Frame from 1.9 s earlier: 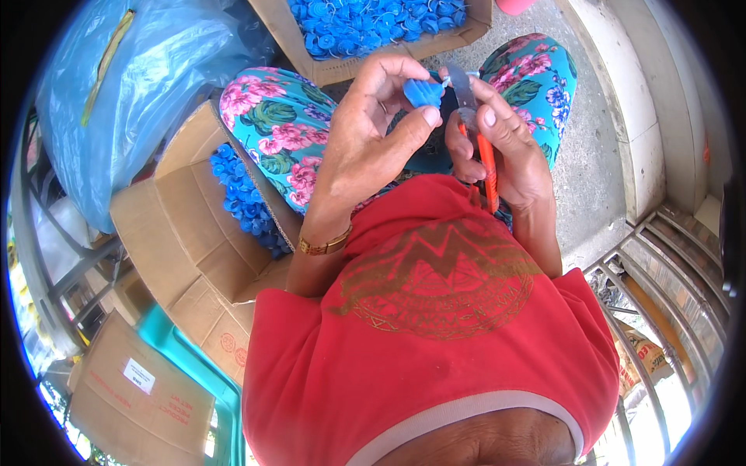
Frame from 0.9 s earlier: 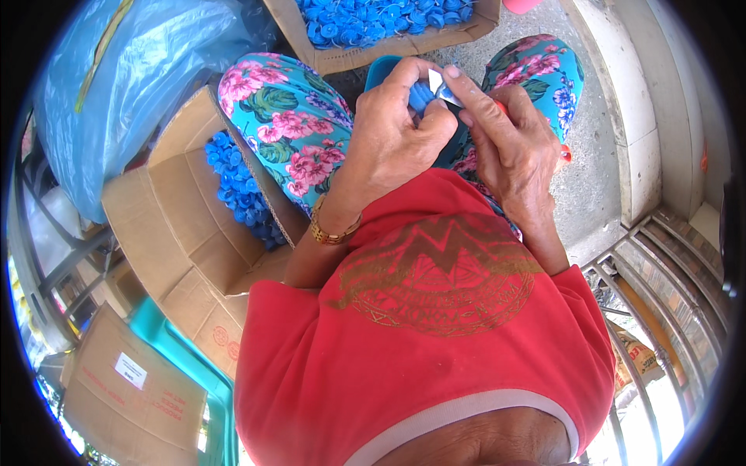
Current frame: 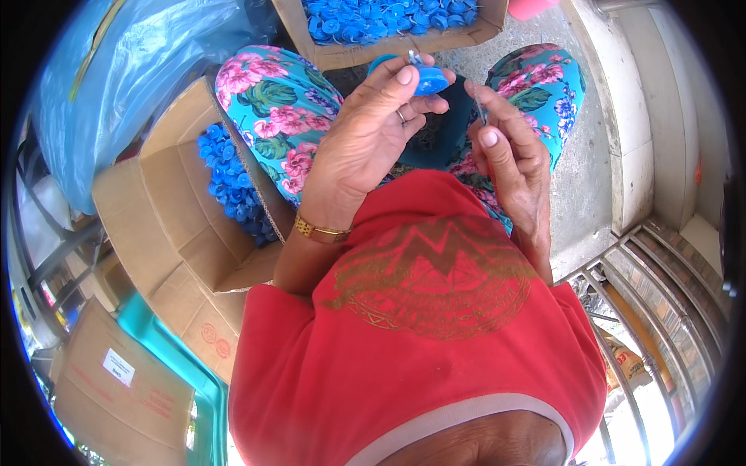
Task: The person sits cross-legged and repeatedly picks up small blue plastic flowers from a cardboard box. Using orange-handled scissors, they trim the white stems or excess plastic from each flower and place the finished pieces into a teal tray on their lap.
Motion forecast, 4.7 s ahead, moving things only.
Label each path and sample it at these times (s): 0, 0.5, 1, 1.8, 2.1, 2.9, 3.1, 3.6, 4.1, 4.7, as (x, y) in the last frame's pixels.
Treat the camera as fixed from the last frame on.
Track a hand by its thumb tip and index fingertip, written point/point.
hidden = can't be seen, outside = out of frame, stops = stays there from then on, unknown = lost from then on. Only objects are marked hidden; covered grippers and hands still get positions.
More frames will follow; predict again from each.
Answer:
orange-handled knife: (485, 126) (477, 129) (476, 138) (478, 133) (484, 135) (483, 138) (483, 138) (486, 132) (479, 132) (489, 134)
blue ridged cone-shaped piece: (428, 79) (442, 79) (439, 84) (440, 88) (450, 100) (428, 80) (429, 78) (437, 85) (430, 104) (433, 86)
left hand: (397, 68)/(429, 61) (433, 90)/(441, 48) (449, 114)/(446, 54) (446, 125)/(443, 53) (449, 131)/(456, 65) (403, 64)/(439, 40) (408, 61)/(444, 42) (412, 65)/(452, 55) (413, 71)/(450, 78) (395, 59)/(449, 83)
right hand: (481, 128)/(472, 95) (463, 134)/(473, 76) (456, 151)/(462, 81) (465, 142)/(461, 90) (477, 141)/(468, 86) (464, 142)/(463, 88) (460, 136)/(465, 80) (463, 134)/(466, 79) (463, 141)/(456, 94) (497, 114)/(465, 79)

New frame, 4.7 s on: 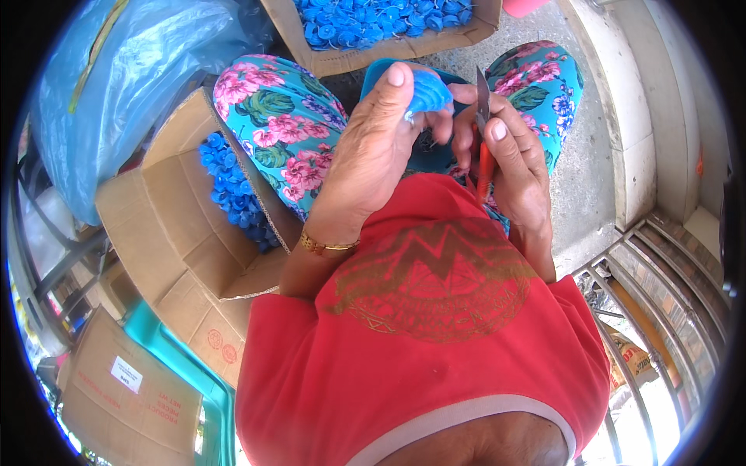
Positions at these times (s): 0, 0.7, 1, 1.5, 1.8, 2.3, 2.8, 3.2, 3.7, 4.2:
orange-handled knife: (485, 137) (480, 140) (479, 134) (483, 145) (487, 157) (486, 158) (483, 154) (490, 153) (471, 137) (478, 142)
blue ridged cone-shaped piece: (427, 92) (420, 93) (444, 93) (447, 114) (447, 130) (442, 133) (443, 142) (445, 146) hidden hidden
left hand: (387, 67)/(443, 87) (395, 68)/(426, 45) (429, 81)/(444, 53) (450, 125)/(460, 77) (441, 148)/(462, 99) (439, 158)/(454, 83) (436, 170)/(454, 103) (449, 173)/(444, 47) (207, 172)/(183, 151) (347, 39)/(341, 33)
right hand: (492, 117)/(459, 83) (461, 140)/(465, 92) (462, 135)/(467, 90) (479, 149)/(476, 98) (483, 165)/(474, 115) (481, 164)/(470, 115) (484, 155)/(475, 122) (509, 129)/(472, 98) (477, 102)/(439, 86) (481, 112)/(450, 99)

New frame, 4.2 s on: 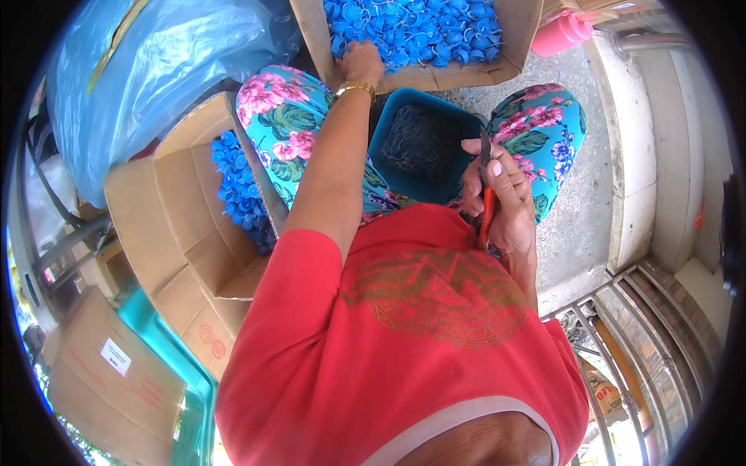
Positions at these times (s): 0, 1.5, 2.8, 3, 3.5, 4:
orange-handled knife: (487, 190) (500, 195) (497, 171) (497, 168) (481, 189) (481, 182)
blue flower piece with white string: hidden (463, 131) (418, 156) (431, 150) (450, 127) (463, 142)
left hand: (374, 56)/(369, 48) (467, 151)/(471, 102) (434, 170)/(440, 144) (435, 148)/(449, 126) (426, 117)/(450, 101) (469, 158)/(472, 110)
right hand: (495, 162)/(468, 144) (511, 167)/(492, 127) (553, 153)/(555, 124) (499, 169)/(495, 140) (474, 184)/(473, 143) (474, 189)/(485, 131)

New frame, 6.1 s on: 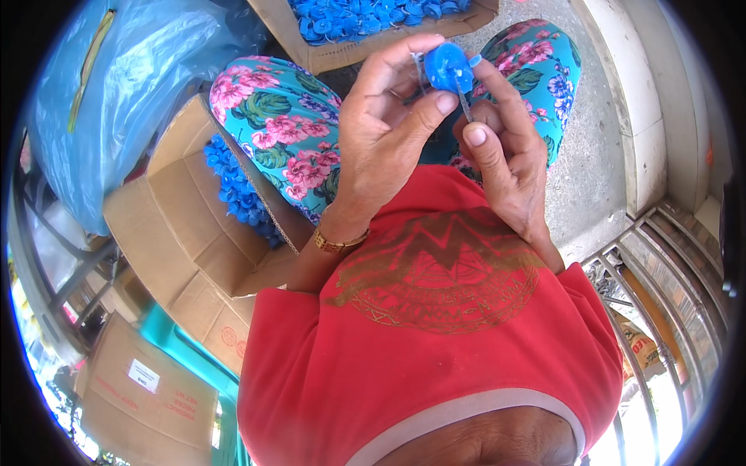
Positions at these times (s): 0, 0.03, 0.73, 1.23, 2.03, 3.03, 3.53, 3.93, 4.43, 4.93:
orange-handled knife: (471, 122) (472, 124) (480, 120) (469, 117) (469, 109) (449, 125) (457, 124) (458, 121) (450, 131) (448, 125)
blue flower piece with white string: (448, 68) (448, 70) (452, 90) (443, 82) (449, 93) (429, 93) (434, 104) (430, 91) (422, 100) (416, 106)
left hand: (455, 98)/(434, 38) (456, 98)/(432, 38) (457, 111)/(443, 64) (436, 88)/(441, 58) (432, 80)/(455, 67) (395, 49)/(447, 80) (415, 58)/(459, 90) (394, 45)/(447, 78) (392, 45)/(436, 91) (397, 55)/(435, 102)
right hand: (463, 127)/(475, 67) (463, 129)/(474, 68) (474, 113)/(472, 92) (464, 117)/(469, 87) (469, 112)/(470, 91) (442, 133)/(447, 93) (453, 127)/(458, 105) (452, 123)/(457, 97) (441, 137)/(448, 99) (440, 130)/(441, 108)

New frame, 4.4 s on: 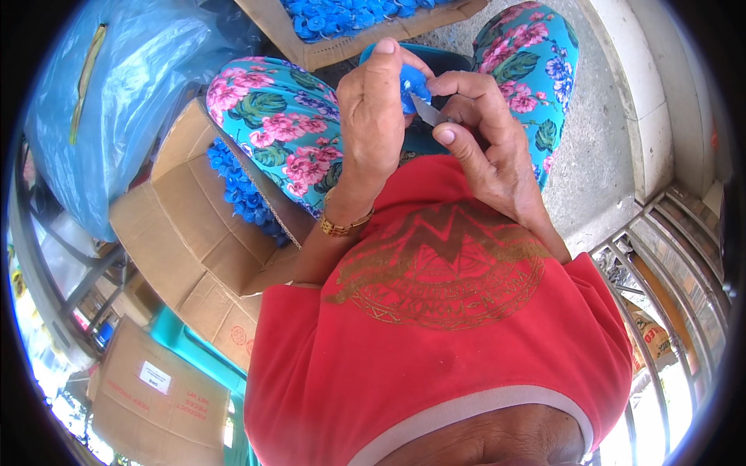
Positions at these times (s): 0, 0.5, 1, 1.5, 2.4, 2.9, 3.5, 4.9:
orange-handled knife: (444, 120) (442, 114) (453, 98) (446, 116) (435, 107) (462, 132) (468, 128) (480, 134)
left hand: (377, 37)/(427, 80) (385, 47)/(428, 91) (404, 51)/(445, 77) (388, 43)/(425, 80) (190, 170)/(182, 171) (369, 13)/(360, 13) (381, 19)/(370, 8) (416, 63)/(427, 67)
right hand: (436, 126)/(440, 87) (435, 119)/(434, 97) (446, 109)/(451, 82) (439, 123)/(445, 88) (437, 110)/(426, 83) (444, 104)/(431, 87) (449, 93)/(437, 84) (467, 94)/(449, 85)

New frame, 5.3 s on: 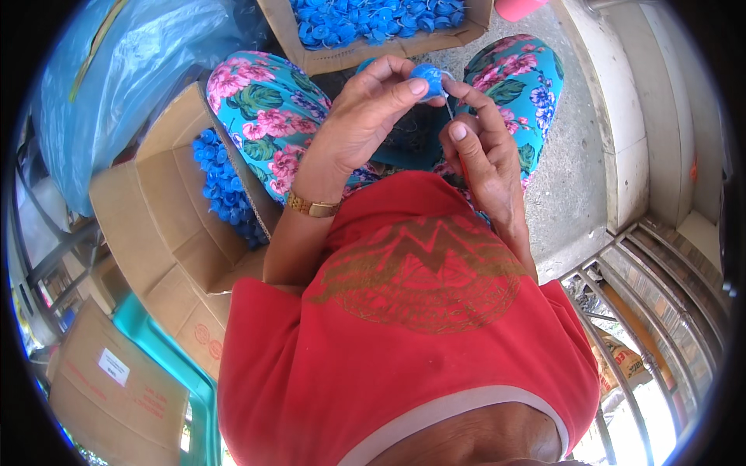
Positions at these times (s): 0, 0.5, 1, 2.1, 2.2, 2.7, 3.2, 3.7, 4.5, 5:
orange-handled knife: (459, 142) (478, 146) (471, 149) (479, 135) (481, 138) (482, 118) (465, 128) (511, 149) (476, 145) (467, 141)
small blue flower piece with white string: (427, 82) (424, 83) (428, 96) (414, 104) (417, 105) (412, 109) (431, 102) (526, 71) hidden hidden
left hand: (415, 83)/(427, 73) (422, 90)/(428, 65) (436, 116)/(436, 81) (432, 105)/(443, 87) (430, 106)/(441, 90) (388, 90)/(428, 84) (429, 109)/(438, 84) (429, 140)/(435, 118) (365, 10)/outside (357, 15)/(354, 4)
right hand: (454, 121)/(449, 89) (482, 111)/(464, 83) (474, 116)/(444, 90) (456, 129)/(449, 90) (466, 126)/(460, 89) (477, 114)/(473, 92) (459, 122)/(453, 100) (529, 84)/(516, 86) (466, 108)/(450, 95) (453, 109)/(437, 100)

